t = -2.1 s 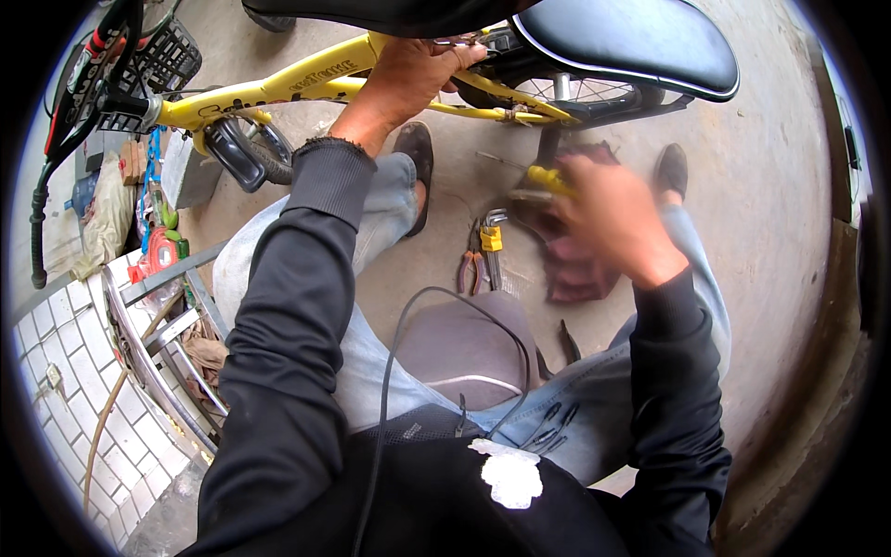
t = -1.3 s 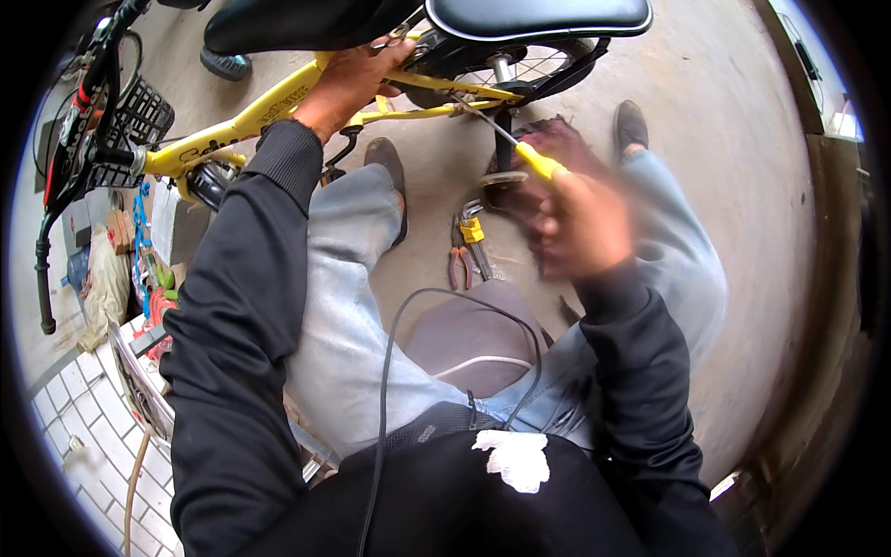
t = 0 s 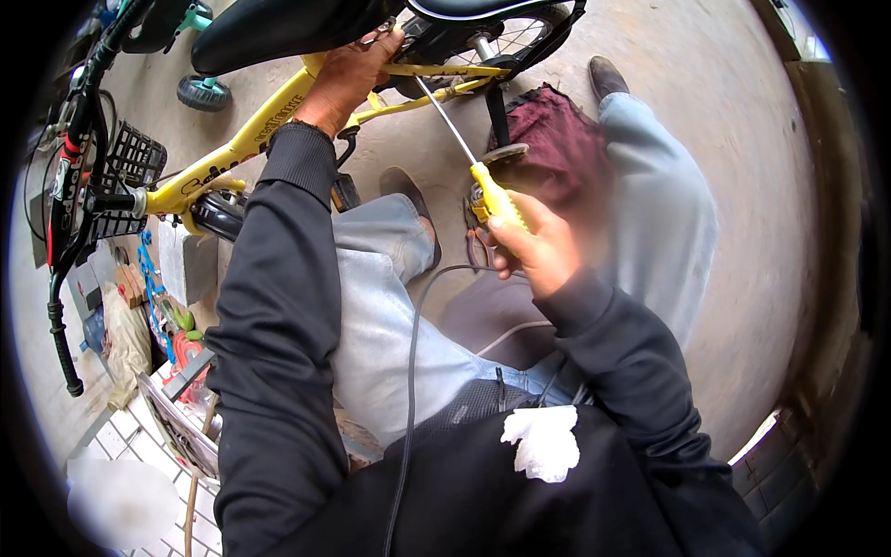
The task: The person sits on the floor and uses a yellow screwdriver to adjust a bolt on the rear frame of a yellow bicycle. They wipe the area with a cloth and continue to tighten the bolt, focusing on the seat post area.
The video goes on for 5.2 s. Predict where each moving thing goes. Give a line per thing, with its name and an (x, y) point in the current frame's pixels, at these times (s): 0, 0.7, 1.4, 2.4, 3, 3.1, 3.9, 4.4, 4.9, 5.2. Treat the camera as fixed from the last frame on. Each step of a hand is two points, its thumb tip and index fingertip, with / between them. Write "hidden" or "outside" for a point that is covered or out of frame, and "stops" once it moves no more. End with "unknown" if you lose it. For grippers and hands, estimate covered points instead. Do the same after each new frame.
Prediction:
yellow-handled screwdriver: (480, 173) (470, 166) (466, 167) (464, 175) (453, 177) stops
right hand: (494, 223)/(494, 198) (480, 213)/(486, 187) (476, 215)/(482, 189) (475, 222)/(481, 196) (475, 213)/(461, 212) (478, 211)/(459, 214) (470, 199)/(455, 205) (463, 190)/(456, 201) (447, 200)/(463, 205) (464, 189)/(459, 204)

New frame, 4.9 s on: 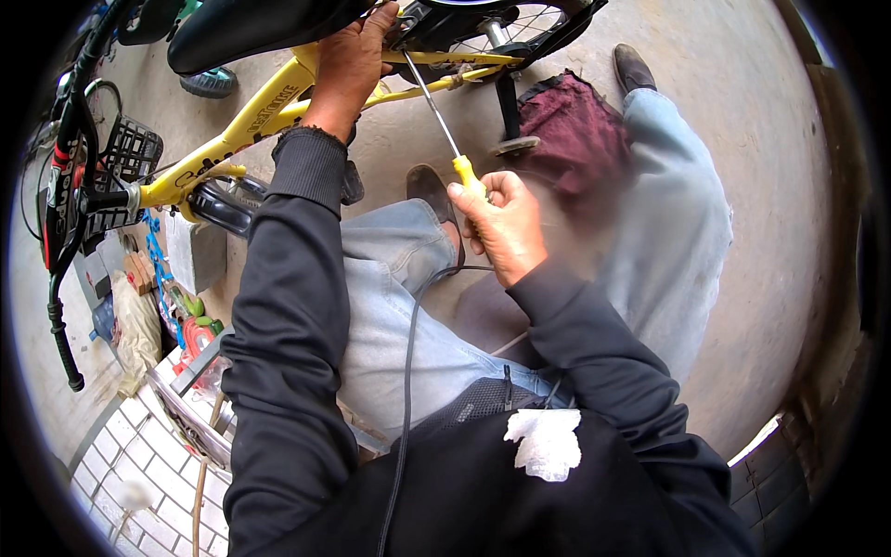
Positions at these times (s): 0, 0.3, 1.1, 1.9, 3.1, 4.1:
left hand: (391, 10)/(391, 17) (393, 12)/(392, 15) (405, 9)/(399, 22) (390, 27)/(394, 23) (390, 36)/(389, 36) (388, 30)/(386, 30)
right hand: (453, 188)/(472, 192) (472, 176)/(467, 192) (471, 176)/(466, 190) (456, 180)/(458, 197) stops

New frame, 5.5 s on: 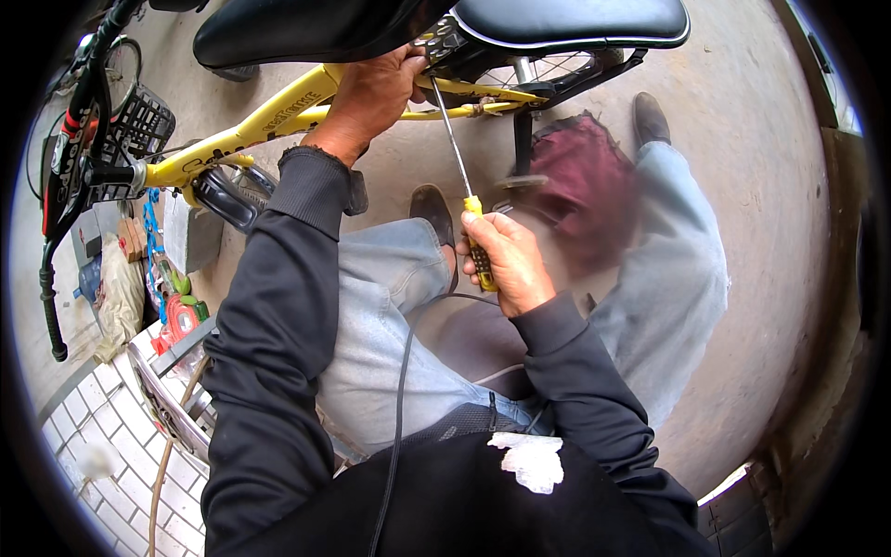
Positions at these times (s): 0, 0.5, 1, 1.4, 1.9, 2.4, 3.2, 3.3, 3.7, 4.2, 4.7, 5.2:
small yellow bicycle: (306, 95) (306, 93) (304, 95) (305, 95) (305, 94) (305, 95) (301, 96) (302, 97) (304, 95) (304, 95) (287, 107) (291, 106)
left hand: (424, 59)/(426, 59) (427, 57)/(428, 62) (426, 73)/(426, 65) (424, 78)/(425, 64) (423, 74)/(429, 64) (417, 71)/(430, 58) (408, 69)/(417, 51) (400, 66)/(400, 54) (456, 130)/(471, 151) (429, 104)/(426, 122) (339, 43)/(336, 34) (357, 44)/(357, 30)

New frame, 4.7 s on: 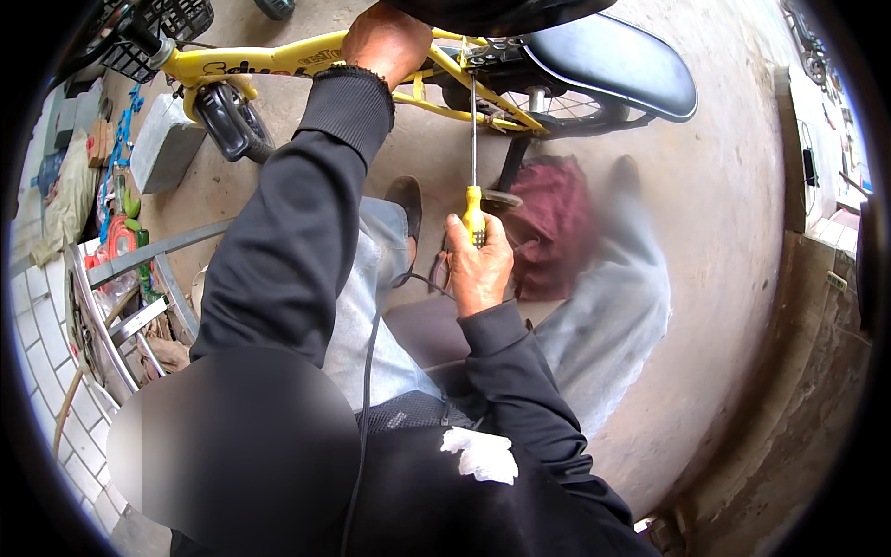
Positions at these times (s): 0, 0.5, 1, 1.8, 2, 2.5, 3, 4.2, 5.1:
yellow-handled screwdriver: (473, 191) (472, 192) (485, 192) (472, 192) (481, 193) (477, 192) (475, 192) (481, 193) (540, 208)
small yellow bicycle: (331, 50) (333, 51) (333, 51) (336, 51) (338, 50) (336, 51) (337, 51) (340, 49) (364, 73)
left hand: (412, 13)/(410, 5) (424, 21)/(426, 11) (426, 20)/(426, 15) (422, 22)/(421, 22) (424, 21)/(423, 21) (426, 18)/(422, 19) (426, 19)/(422, 19) (426, 19)/(423, 21) (488, 48)/(479, 32)
right hand: (452, 219)/(467, 218) (451, 218)/(455, 225) (470, 209)/(483, 218) (460, 207)/(456, 223) (466, 207)/(467, 220) (466, 203)/(463, 219) (468, 201)/(461, 218) (472, 202)/(469, 214) (521, 237)/(549, 227)

